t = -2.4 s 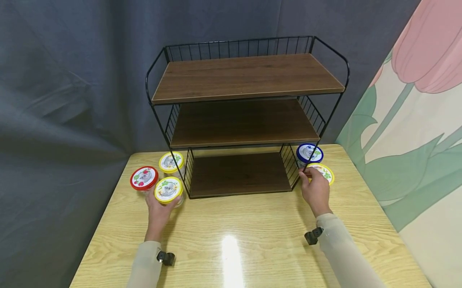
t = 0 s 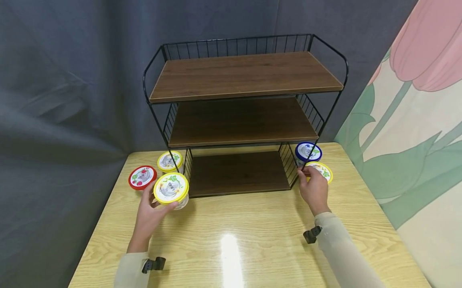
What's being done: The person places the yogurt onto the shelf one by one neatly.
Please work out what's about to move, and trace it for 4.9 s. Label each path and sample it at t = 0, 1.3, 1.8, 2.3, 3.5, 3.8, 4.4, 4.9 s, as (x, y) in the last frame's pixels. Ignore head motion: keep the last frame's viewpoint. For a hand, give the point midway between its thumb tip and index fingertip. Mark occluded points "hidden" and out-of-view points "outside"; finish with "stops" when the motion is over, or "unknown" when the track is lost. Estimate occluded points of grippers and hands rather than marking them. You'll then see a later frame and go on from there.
yellow-lidded yogurt cup: (172, 191) (209, 154) (220, 141) (227, 133) (258, 117) (262, 116) (279, 116) (287, 116)
left hand: (172, 190) (209, 150) (219, 135) (226, 126) (258, 107) (263, 106) (277, 106) (285, 106)

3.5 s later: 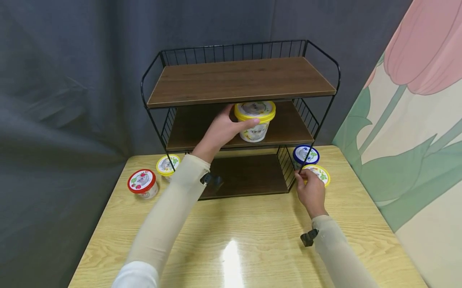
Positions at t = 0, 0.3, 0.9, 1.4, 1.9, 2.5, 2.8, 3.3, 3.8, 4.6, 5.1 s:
yellow-lidded yogurt cup: (255, 121) (259, 119) (276, 119) (284, 119) stops
left hand: (254, 110) (259, 109) (273, 109) (281, 109) (281, 109) (273, 113) (259, 124) (222, 170) (177, 185) (140, 187) (141, 185)

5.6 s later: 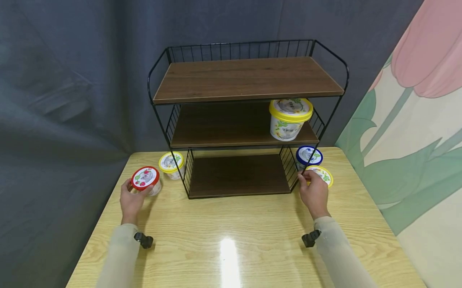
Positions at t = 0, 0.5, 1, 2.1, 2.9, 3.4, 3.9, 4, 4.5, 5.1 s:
red-lidded yogurt cup: (147, 182) (148, 182) (149, 182) (151, 185) (150, 185) (150, 186) (141, 176) (141, 176) (141, 169) (155, 162)
left hand: (145, 183) (148, 184) (142, 179) (150, 182) (151, 182) (150, 184) (140, 174) (140, 173) (140, 167) (152, 159)

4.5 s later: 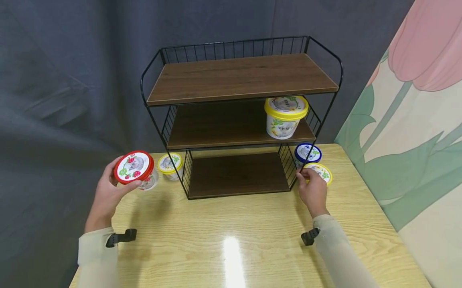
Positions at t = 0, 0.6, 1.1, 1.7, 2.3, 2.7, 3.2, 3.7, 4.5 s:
red-lidded yogurt cup: (136, 171) (148, 164) (175, 149) (200, 135) (220, 125) (228, 123) (234, 121) stops
left hand: (137, 169) (148, 160) (175, 143) (200, 127) (223, 117) (229, 113) (234, 112) (234, 111) (219, 127)

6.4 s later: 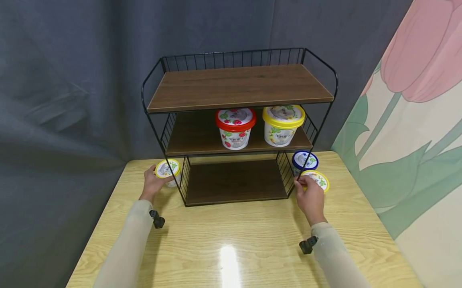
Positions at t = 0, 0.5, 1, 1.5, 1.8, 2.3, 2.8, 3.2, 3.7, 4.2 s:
left hand: (168, 171) (168, 174) (169, 174) (167, 174) (167, 175) (167, 175) (166, 176) (167, 178) stops

